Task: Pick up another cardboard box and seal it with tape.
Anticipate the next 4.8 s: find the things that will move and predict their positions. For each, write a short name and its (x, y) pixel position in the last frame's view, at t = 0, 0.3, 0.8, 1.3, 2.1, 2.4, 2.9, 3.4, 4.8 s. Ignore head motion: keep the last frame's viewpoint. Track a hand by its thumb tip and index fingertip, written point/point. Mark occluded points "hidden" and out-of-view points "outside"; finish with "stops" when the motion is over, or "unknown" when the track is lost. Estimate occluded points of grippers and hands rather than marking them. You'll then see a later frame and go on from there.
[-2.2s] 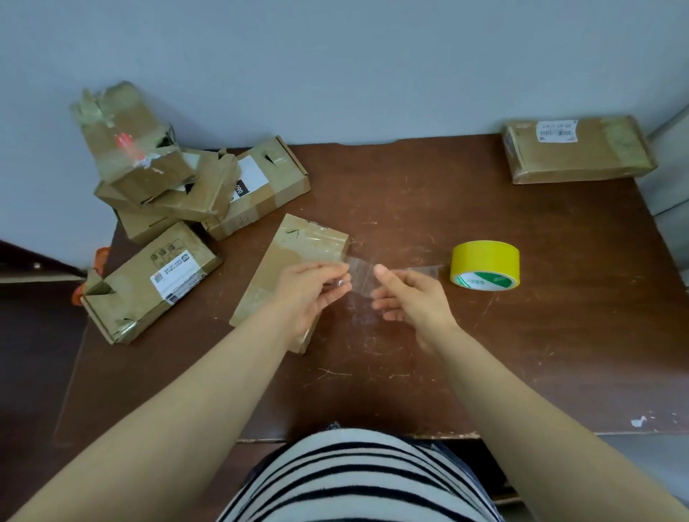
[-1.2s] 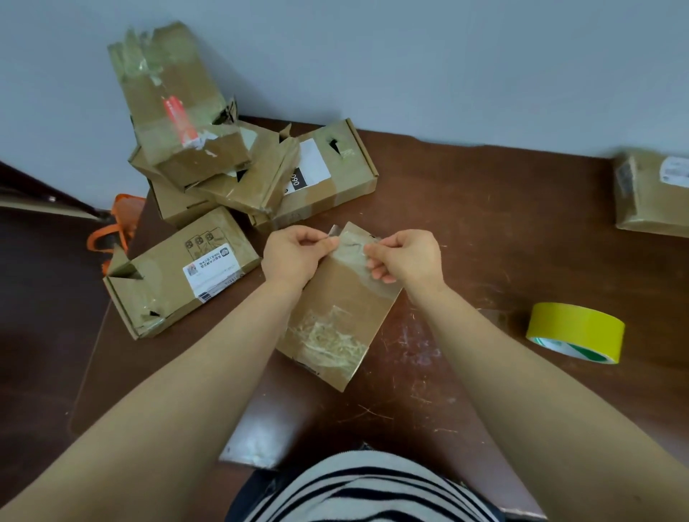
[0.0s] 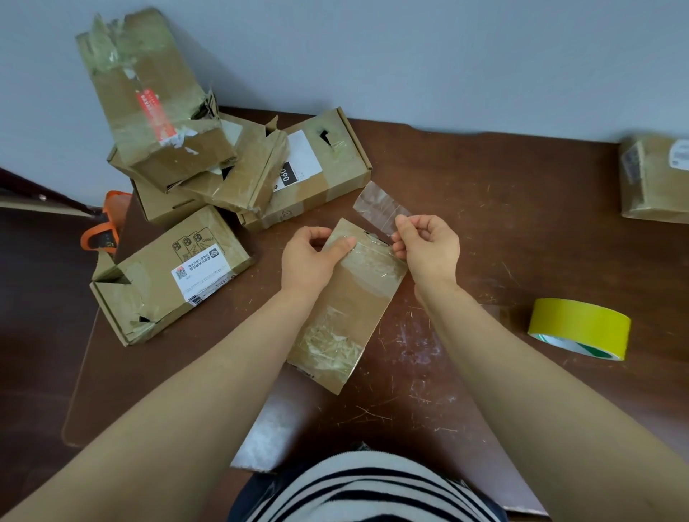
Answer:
piece of clear tape: (381, 210) (359, 222) (343, 248) (357, 261) (364, 253) (364, 253) (364, 253) hidden hidden
left hand: (352, 236)/(331, 232) (311, 217)/(327, 230) (327, 235)/(324, 232) (343, 247)/(353, 233) (370, 277)/(353, 227) (388, 307)/(374, 254) (344, 235)/(329, 223) (374, 246)/(359, 212) (362, 251)/(337, 228)
right hand: (401, 218)/(403, 223) (381, 229)/(382, 237) (364, 243)/(367, 251) (364, 245)/(364, 259) (388, 242)/(401, 246) (389, 243)/(386, 247) stops

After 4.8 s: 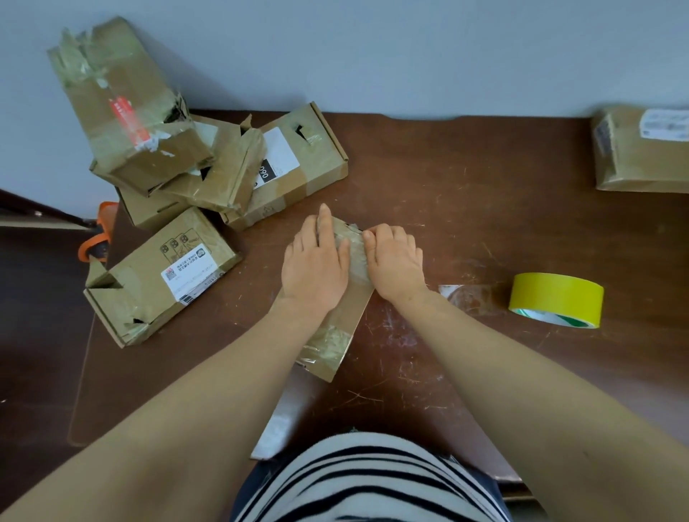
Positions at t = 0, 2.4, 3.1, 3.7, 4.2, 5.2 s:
yellow tape roll: (556, 299) (562, 310) (542, 326) (615, 376) (605, 390) (607, 338)
left hand: (342, 240)/(318, 220) (303, 330)/(299, 288) (413, 311)/(412, 289) (484, 319)/(479, 326) (468, 270)/(471, 278) (469, 304)/(461, 297)
right hand: (367, 233)/(370, 238) (535, 320)/(542, 311) (530, 309)/(522, 306) (558, 317)/(558, 313) (642, 397)/(609, 308) (532, 314)/(520, 287)

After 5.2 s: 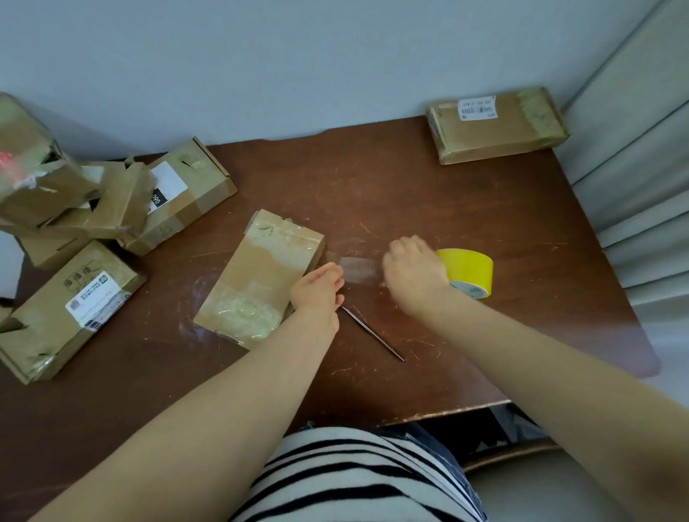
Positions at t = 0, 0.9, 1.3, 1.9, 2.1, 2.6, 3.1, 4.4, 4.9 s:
slim metal utility knife: (371, 332) (392, 343) (399, 329) (380, 308) (369, 336) hidden hidden (333, 329) (333, 329)
piece of clear tape: hidden hidden hidden (347, 268) (343, 280) (321, 281) (243, 297) (238, 310) (243, 314)
left hand: (344, 270)/(337, 267) (343, 258)/(342, 270) (343, 271)/(339, 269) (345, 269)/(344, 265) (339, 268)/(343, 265) (309, 273)/(309, 280) (231, 292)/(227, 282) (206, 292)/(220, 305) (226, 305)/(220, 298)
right hand: (395, 267)/(387, 250) (404, 360)/(395, 353) (399, 325)/(390, 337) (382, 305)/(386, 330) (370, 336)/(371, 357) (341, 270)/(329, 290) (248, 299)/(253, 300) (249, 314)/(254, 315) (255, 316)/(255, 321)

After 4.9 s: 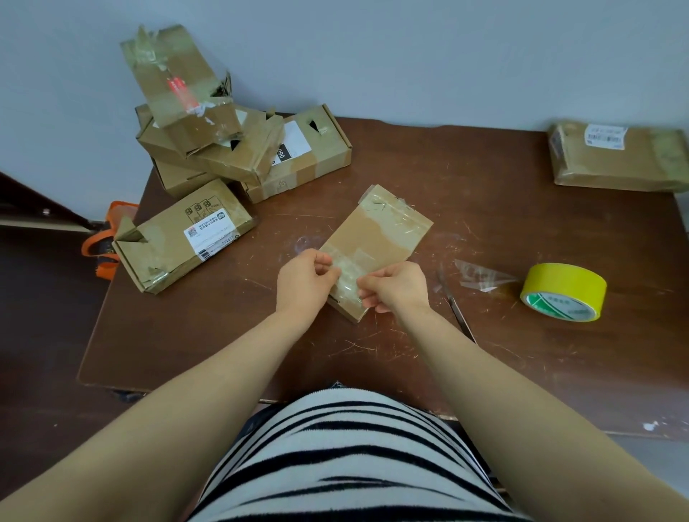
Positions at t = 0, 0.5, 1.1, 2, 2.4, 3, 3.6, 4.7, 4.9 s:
piece of clear tape: (347, 279) (348, 281) (353, 282) (362, 284) (362, 284) hidden hidden hidden hidden
left hand: (335, 266)/(329, 259) (333, 273)/(329, 266) (375, 316)/(372, 276) (360, 323)/(350, 265) (358, 323)/(352, 269) (372, 338)/(357, 278) (386, 292)/(352, 262) (438, 253)/(401, 197) (428, 254)/(398, 201)
right hand: (362, 283)/(363, 287) (370, 288)/(363, 293) (391, 262)/(392, 235) (389, 263)/(392, 233) (388, 262)/(389, 232) (386, 263)/(388, 233) (402, 254)/(394, 235) (546, 296)/(546, 290) (538, 300)/(546, 293)

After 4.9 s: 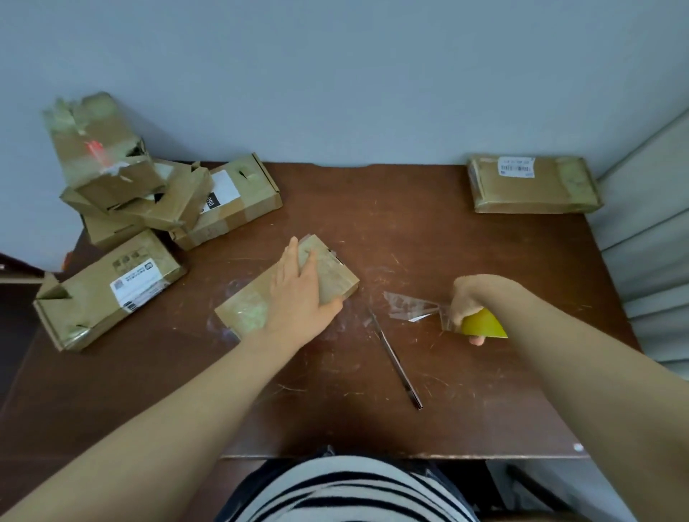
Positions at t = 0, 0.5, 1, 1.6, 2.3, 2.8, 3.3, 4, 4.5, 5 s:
yellow tape roll: (481, 321) (462, 320) (426, 329) (351, 315) (357, 301) (357, 307) (355, 309) (357, 310) stops
left hand: (342, 291)/(312, 242) (350, 305)/(345, 311) (366, 280)/(369, 291) (287, 225)/(287, 224) (287, 228)/(287, 230) (292, 236)/(292, 237) (292, 240)/(282, 231) (332, 263)/(317, 232) (328, 316)/(339, 278) (315, 267)/(302, 237)
right hand: (453, 328)/(463, 320) (428, 271)/(429, 282) (378, 264)/(383, 283) (343, 291)/(355, 253) (335, 271)/(351, 274) (336, 279)/(349, 280) (336, 284)/(346, 284) (336, 283)/(346, 283) (333, 289)/(346, 288) (333, 288)/(344, 285)

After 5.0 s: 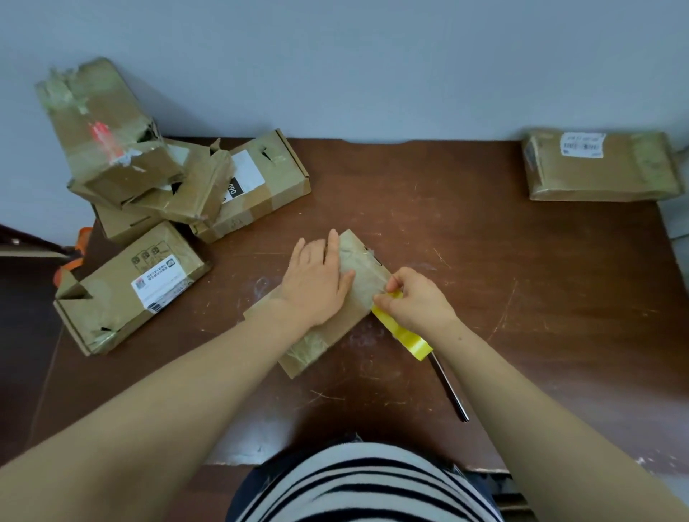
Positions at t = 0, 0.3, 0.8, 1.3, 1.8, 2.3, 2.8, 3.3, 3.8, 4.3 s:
flat taped cardboard box: (320, 301) (312, 299) (315, 298) (276, 327) (259, 311) (254, 311) (272, 322) (280, 308) (277, 309) (269, 314)
yellow tape roll: (403, 327) (402, 328) (401, 327) (375, 339) (339, 362) (331, 351) (327, 312) (345, 366) (363, 366) (357, 362)
left hand: (354, 268)/(337, 231) (370, 313)/(376, 274) (367, 322)/(361, 258) (337, 338)/(331, 259) (298, 309)/(293, 264) (289, 306)/(310, 243) (299, 299)/(276, 232) (326, 327)/(274, 271) (314, 280)/(286, 239) (330, 300)/(307, 249)
right hand: (376, 293)/(390, 292) (375, 294)/(391, 293) (376, 293)/(388, 291) (338, 294)/(341, 282) (319, 316)/(312, 322) (309, 314)/(310, 320) (303, 286)/(298, 256) (328, 322)/(318, 323) (333, 317)/(333, 323) (330, 321)/(335, 319)

